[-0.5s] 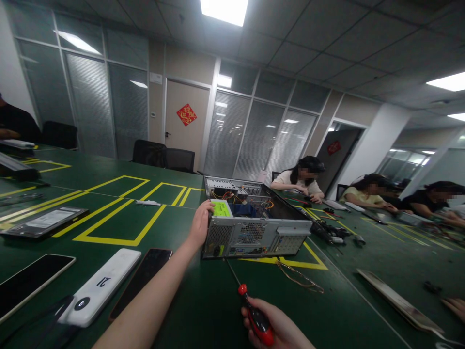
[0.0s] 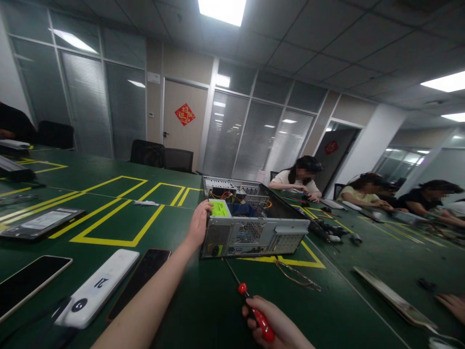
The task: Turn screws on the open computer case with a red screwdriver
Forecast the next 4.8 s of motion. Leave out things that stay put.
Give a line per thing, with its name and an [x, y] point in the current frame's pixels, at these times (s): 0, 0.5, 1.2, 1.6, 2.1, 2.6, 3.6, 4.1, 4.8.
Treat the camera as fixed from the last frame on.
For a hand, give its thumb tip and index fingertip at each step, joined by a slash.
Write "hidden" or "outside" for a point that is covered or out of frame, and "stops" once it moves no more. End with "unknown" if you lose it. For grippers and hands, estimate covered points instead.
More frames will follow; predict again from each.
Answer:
red and black screwdriver: [249, 302] [251, 303] [250, 303] [245, 303] [251, 303] [260, 278] [244, 274] [250, 279] [256, 279]
right hand: [246, 297]/[248, 303] [247, 292]/[248, 301] [246, 297]/[249, 299] [248, 292]/[241, 300] [253, 291]/[247, 301] [263, 269]/[252, 270] [257, 290]/[235, 266] [265, 274]/[240, 269] [260, 280]/[248, 281]

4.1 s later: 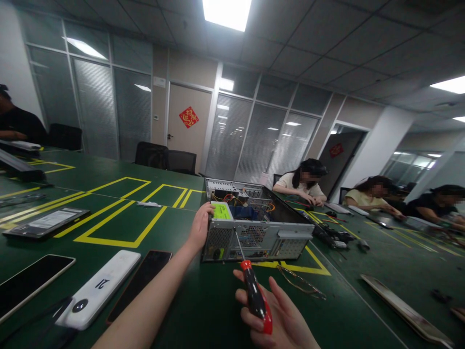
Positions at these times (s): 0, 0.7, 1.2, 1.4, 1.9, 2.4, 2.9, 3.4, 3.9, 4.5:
red and black screwdriver: [251, 284] [257, 284] [246, 286] [253, 282] [254, 289] [223, 310] [223, 310] [215, 313] [218, 308] [207, 309]
right hand: [267, 280]/[241, 274] [261, 286]/[249, 286] [259, 312]/[239, 273] [266, 292]/[243, 273] [266, 298]/[244, 285] [221, 304]/[214, 314] [222, 305]/[213, 316] [217, 318]/[205, 317] [217, 325]/[210, 330] [217, 342]/[199, 324]

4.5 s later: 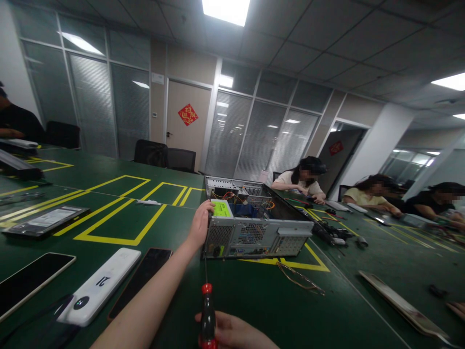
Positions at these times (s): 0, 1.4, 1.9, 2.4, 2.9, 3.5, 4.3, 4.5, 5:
red and black screwdriver: [208, 305] [205, 308] [211, 307] [238, 285] [232, 290] [239, 288] [248, 286] [253, 284] [257, 280]
right hand: [218, 338]/[200, 320] [214, 338]/[199, 312] [214, 337]/[203, 326] [236, 301]/[229, 288] [230, 310]/[222, 297] [235, 292]/[231, 290] [249, 274]/[239, 284] [256, 273]/[241, 278] [261, 272]/[248, 277]

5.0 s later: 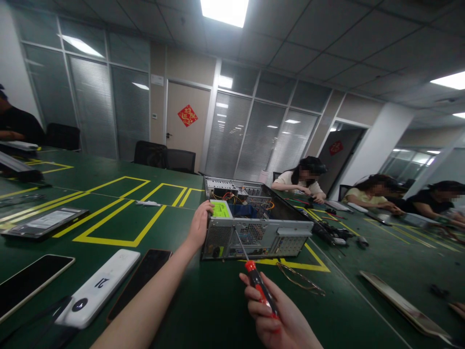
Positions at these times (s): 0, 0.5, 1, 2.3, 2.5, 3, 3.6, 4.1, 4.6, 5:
red and black screwdriver: [257, 281] [257, 283] [256, 282] [256, 283] [252, 287] [248, 293] [227, 306] [227, 307] [226, 307] [220, 310]
right hand: [262, 273]/[248, 277] [260, 272]/[247, 276] [260, 270]/[246, 277] [255, 276]/[254, 285] [253, 273]/[244, 282] [246, 281]/[241, 295] [227, 289]/[219, 304] [226, 290]/[217, 305] [226, 293]/[221, 311] [221, 295]/[211, 310]

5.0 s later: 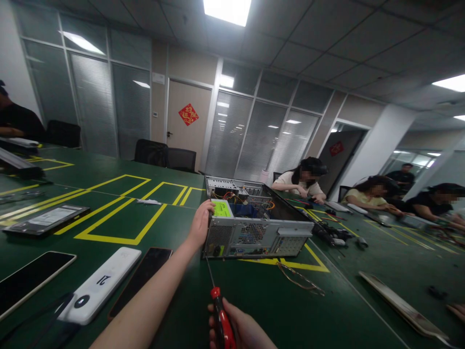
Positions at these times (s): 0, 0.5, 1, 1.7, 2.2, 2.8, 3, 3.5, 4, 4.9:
red and black screwdriver: [219, 308] [223, 305] [222, 305] [223, 306] [223, 305] [226, 304] [226, 303] [228, 303] [226, 303] [237, 284]
right hand: [220, 293]/[211, 308] [225, 292]/[214, 308] [224, 290]/[213, 306] [226, 291]/[213, 306] [225, 289]/[212, 307] [229, 291]/[216, 301] [227, 292]/[223, 309] [228, 292]/[223, 310] [227, 288]/[219, 306] [237, 271]/[228, 282]

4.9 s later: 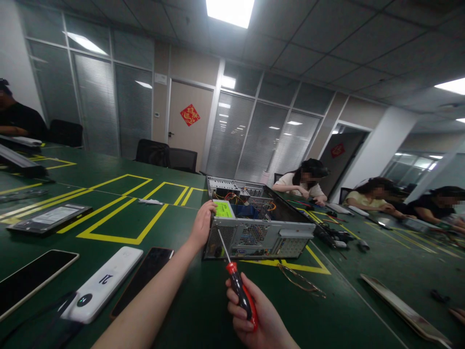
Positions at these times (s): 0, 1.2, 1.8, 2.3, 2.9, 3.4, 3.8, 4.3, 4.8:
red and black screwdriver: [238, 285] [222, 282] [233, 280] [230, 281] [224, 288] [242, 280] [254, 297] [250, 304] [251, 304]
right hand: [238, 272]/[229, 283] [245, 311]/[217, 275] [241, 286]/[224, 282] [246, 305]/[221, 281] [239, 310]/[217, 283] [250, 283]/[240, 291] [262, 301]/[250, 312] [252, 296]/[243, 313] [253, 297]/[244, 314]

